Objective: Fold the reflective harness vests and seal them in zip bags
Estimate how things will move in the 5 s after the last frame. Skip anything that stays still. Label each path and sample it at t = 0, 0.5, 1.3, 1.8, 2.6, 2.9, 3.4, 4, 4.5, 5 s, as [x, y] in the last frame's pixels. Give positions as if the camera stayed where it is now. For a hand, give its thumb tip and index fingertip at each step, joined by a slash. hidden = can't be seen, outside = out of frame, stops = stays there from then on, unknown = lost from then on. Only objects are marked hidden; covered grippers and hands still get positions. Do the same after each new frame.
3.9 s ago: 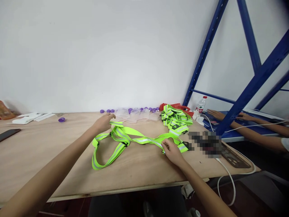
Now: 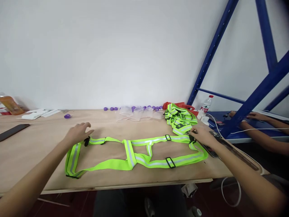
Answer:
neon green reflective harness vest: [131, 154] [131, 154] [128, 157] [136, 157] [136, 152] [136, 157] [134, 171] [138, 161] [139, 158] [140, 161]
left hand: [96, 129]/[92, 130] [131, 167]/[130, 166] [122, 152]/[124, 150] [129, 156]/[120, 154] [103, 149]/[105, 144] [121, 153]/[118, 158] [118, 153]/[120, 155] [121, 150]/[121, 153] [124, 141]/[126, 136] unknown
right hand: [189, 129]/[193, 131] [133, 172]/[135, 165] [144, 156]/[142, 162] [153, 150]/[159, 159] [161, 158]/[161, 163] [144, 151]/[141, 145] [135, 150]/[139, 156] [152, 137]/[155, 143] [142, 153]/[144, 147] [150, 141]/[148, 141]

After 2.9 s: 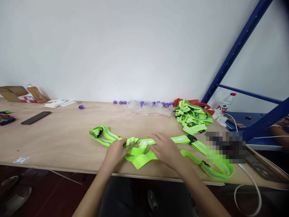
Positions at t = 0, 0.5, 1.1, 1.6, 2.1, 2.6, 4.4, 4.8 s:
neon green reflective harness vest: [143, 151] [141, 163] [146, 155] [147, 152] [148, 154] [139, 149] [163, 104] [171, 95]
left hand: [129, 145]/[126, 149] [126, 145]/[127, 147] [130, 142]/[129, 145] [133, 134]/[134, 129] unknown
right hand: [151, 146]/[148, 140] [143, 144]/[146, 150] [161, 133]/[164, 139] [151, 147]/[153, 142] [159, 137]/[157, 136] [168, 126]/[168, 124] unknown

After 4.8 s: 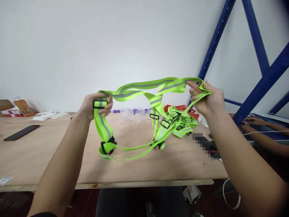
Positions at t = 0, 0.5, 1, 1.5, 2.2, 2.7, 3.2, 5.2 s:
neon green reflective harness vest: [154, 104] [156, 128] [143, 137] [139, 131] [142, 129] [142, 130] [145, 130] [145, 137]
left hand: [105, 96]/[103, 102] [106, 106]/[108, 110] [130, 131]/[127, 137] [117, 139]/[117, 139] [143, 133]/[142, 136] [145, 133]/[142, 131] [142, 130]/[142, 124] [120, 137]/[121, 136]
right hand: [210, 79]/[207, 82] [204, 78]/[204, 81] [138, 110]/[139, 116] [151, 146]/[146, 134] [149, 136]/[148, 135] [147, 131]/[154, 139] [151, 133]/[153, 135] unknown

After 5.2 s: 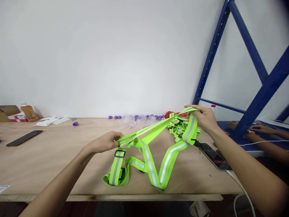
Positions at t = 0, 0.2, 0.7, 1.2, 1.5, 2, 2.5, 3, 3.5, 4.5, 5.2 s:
neon green reflective harness vest: [147, 145] [143, 146] [137, 136] [140, 147] [142, 149] [146, 145] [143, 143] [130, 126] [133, 151] [139, 144] [144, 124]
left hand: [122, 144]/[123, 143] [114, 137]/[115, 136] [115, 121]/[114, 123] [133, 131]/[133, 136] [135, 134]/[136, 137] [124, 136]/[125, 137] [116, 123]/[117, 123] [104, 116]/[104, 118] [115, 116]/[113, 118] [130, 132]/[134, 124] [43, 78]/[29, 66]

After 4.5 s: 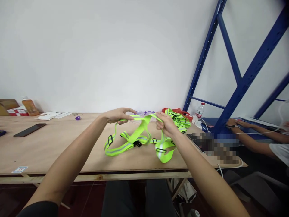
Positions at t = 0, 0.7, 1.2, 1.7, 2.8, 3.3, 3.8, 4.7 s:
neon green reflective harness vest: [141, 130] [146, 112] [131, 119] [128, 125] [134, 137] [146, 135] [134, 143] [141, 138]
left hand: [135, 119]/[137, 115] [80, 76]/[72, 67] [70, 89]/[58, 83] [102, 96]/[98, 93] [98, 97]/[96, 100] [99, 103]/[94, 102] [108, 103]/[105, 100] [127, 136]/[128, 132]

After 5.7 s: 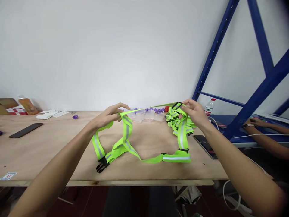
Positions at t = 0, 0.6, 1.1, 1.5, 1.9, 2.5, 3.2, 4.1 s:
neon green reflective harness vest: [127, 134] [126, 119] [139, 118] [134, 115] [134, 129] [133, 129] [135, 130] [131, 141]
left hand: [123, 118]/[130, 111] [108, 95]/[107, 88] [69, 81]/[78, 81] [53, 81]/[52, 60] [34, 76]/[31, 61] [114, 113]/[113, 109] [105, 158]/[110, 150] unknown

